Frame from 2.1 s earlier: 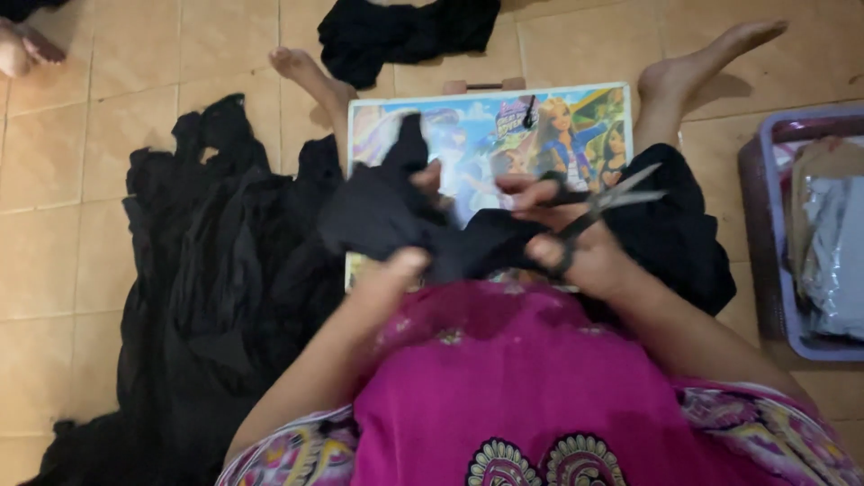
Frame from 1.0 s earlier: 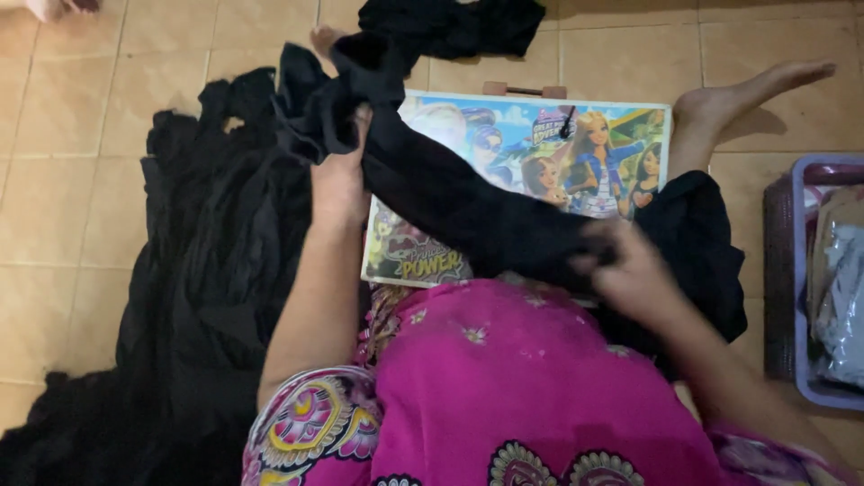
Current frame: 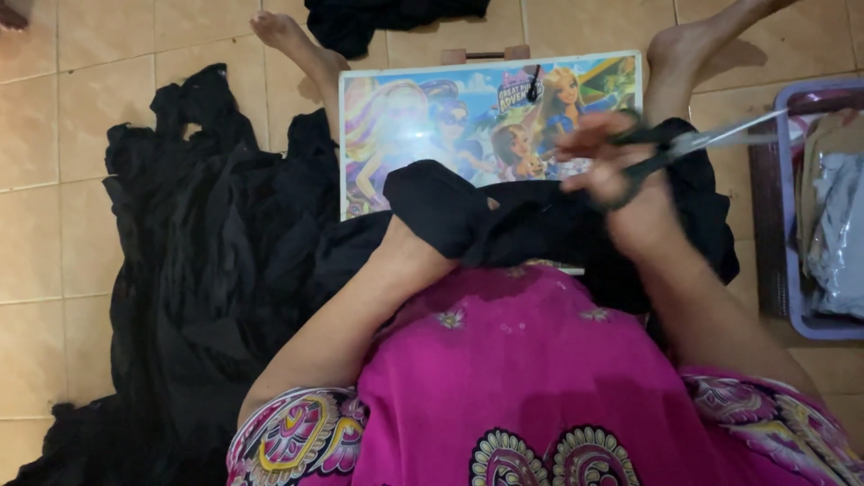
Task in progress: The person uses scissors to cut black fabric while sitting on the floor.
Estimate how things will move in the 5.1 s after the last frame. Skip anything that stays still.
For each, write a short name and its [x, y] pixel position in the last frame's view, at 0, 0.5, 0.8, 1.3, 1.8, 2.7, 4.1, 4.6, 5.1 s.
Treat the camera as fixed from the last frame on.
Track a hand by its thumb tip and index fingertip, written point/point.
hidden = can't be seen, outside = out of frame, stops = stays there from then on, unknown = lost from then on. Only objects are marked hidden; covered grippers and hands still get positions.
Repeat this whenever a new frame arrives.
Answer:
black-handled scissors: [678, 144] [678, 140] [640, 172] [590, 228] [559, 244] [688, 192] [543, 213] [644, 157] [654, 159]
black garment: [439, 216] [397, 187] [389, 201] [386, 261] outside outside stops
black long-sleeved garment with tag: [635, 236] [635, 236] [635, 236] [635, 236] [635, 236] [589, 157] [516, 126] [396, 108] [434, 130]
left hand: [475, 197]/[424, 154] [408, 228]/[370, 168] [373, 289]/[334, 222] [362, 307]/[357, 251] outside [311, 109]/[320, 84] [452, 105]/[447, 98] [274, 95]/[289, 77] [374, 103]/[357, 78]
right hand: [584, 169]/[585, 124] [601, 165]/[594, 132] [597, 200]/[582, 186] [565, 250]/[561, 234] [583, 253]/[574, 234] [663, 205]/[675, 178] [500, 194]/[533, 176] [565, 169]/[600, 138] [674, 139]/[627, 140]

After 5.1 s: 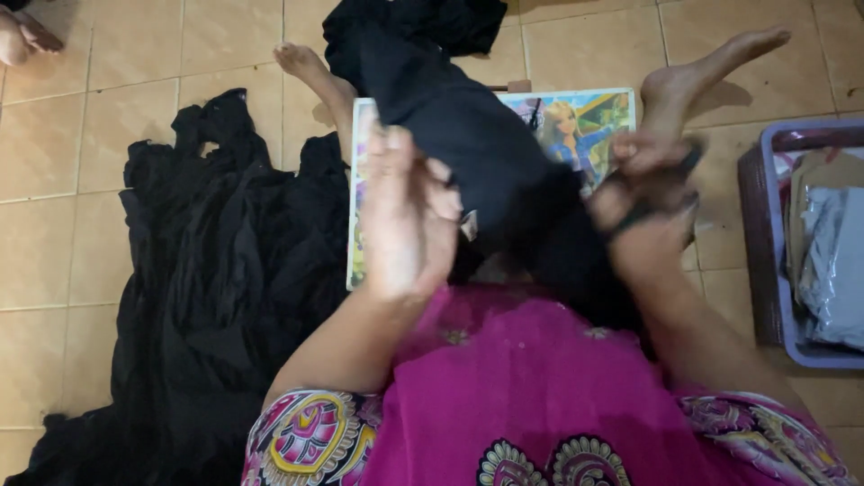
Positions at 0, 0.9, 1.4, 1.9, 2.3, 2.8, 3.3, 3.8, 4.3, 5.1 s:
black-handled scissors: [661, 196] [860, 210] [753, 188] [690, 176] [655, 169] [675, 230] [651, 180] [659, 169] [600, 228] [672, 159]
black long-sleeved garment with tag: [499, 182] [650, 207] [552, 164] [568, 186] [551, 207] [565, 201] [577, 212] [570, 213] stops
left hand: [405, 140]/[388, 117] [509, 218]/[507, 208] [288, 178]/[190, 165] [400, 138]/[384, 115] [433, 264]/[440, 247] [479, 200]/[488, 192] [530, 259]/[541, 251] [537, 234]/[520, 160] [495, 205]/[510, 201] [522, 222]/[522, 197]
right hand: [680, 179]/[635, 178] [766, 81]/[804, 55] unknown

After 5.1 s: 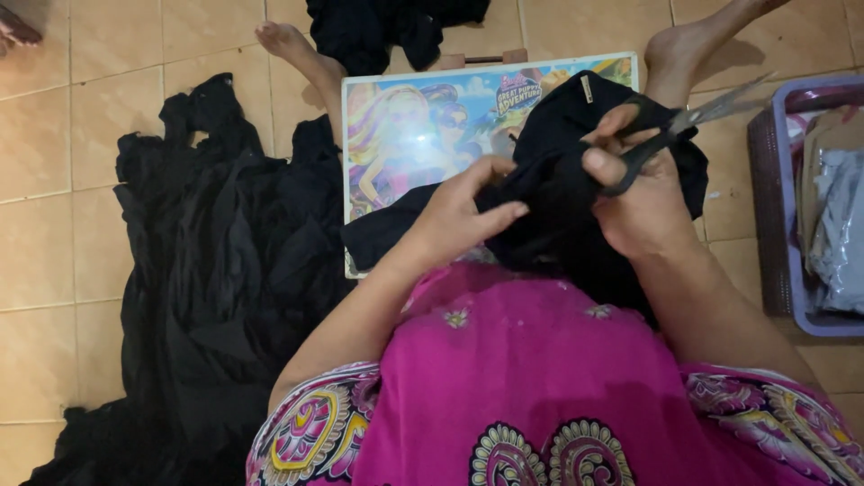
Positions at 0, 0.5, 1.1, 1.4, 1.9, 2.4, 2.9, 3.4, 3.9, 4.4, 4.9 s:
black-handled scissors: [675, 126] [697, 105] [634, 149] [629, 170] [605, 199] [584, 234] [606, 201] [690, 181] [652, 182] [647, 166] [537, 226]
black long-sleeved garment with tag: [567, 189] [564, 189] [546, 175] [547, 180] [572, 179] [569, 166] [566, 171] [572, 178] [569, 182] [566, 189] [587, 178]
left hand: [517, 199]/[517, 173] [517, 201]/[512, 229] [427, 149]/[451, 169] [469, 154]/[472, 132] [523, 186]/[530, 194] [512, 177]/[521, 199] [514, 170]/[524, 156] [520, 181]/[526, 176] [532, 203]/[528, 196] [522, 190]/[526, 185] [534, 211]/[545, 202]
right hand: [586, 156]/[604, 136] [603, 143]/[625, 124] [570, 178]/[585, 160] [565, 176]/[598, 151] [539, 194]/[565, 181] [533, 211]/[554, 206] [555, 183]/[575, 173] [582, 169]/[614, 140] [573, 174]/[599, 159] [564, 190]/[570, 150] [528, 266]/[529, 250]

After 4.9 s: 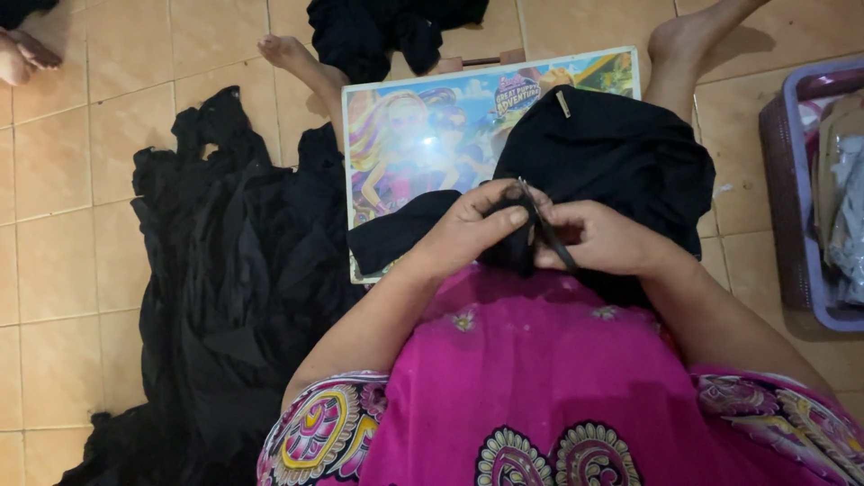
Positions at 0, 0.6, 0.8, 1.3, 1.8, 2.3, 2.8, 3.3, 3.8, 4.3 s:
black-handled scissors: [541, 225] [544, 196] [547, 200] [549, 199] [550, 203] [545, 201] [534, 204] [564, 193] [573, 186] [543, 194]
left hand: [535, 210]/[546, 201] [499, 182]/[511, 179] [511, 194]/[517, 192] [516, 198]/[520, 190] [517, 199]/[518, 185] [516, 198]/[513, 184] [513, 199]/[517, 178] [535, 218]/[534, 187] [513, 196]/[520, 183] [499, 189]/[516, 175]
right hand: [533, 266]/[535, 249] [568, 234]/[597, 217] [573, 231]/[600, 218] [566, 227]/[600, 220] [573, 234]/[601, 224] [566, 230]/[580, 216] [557, 234]/[583, 215] [537, 209]/[548, 177] [551, 231]/[553, 221] [570, 223]/[608, 205]

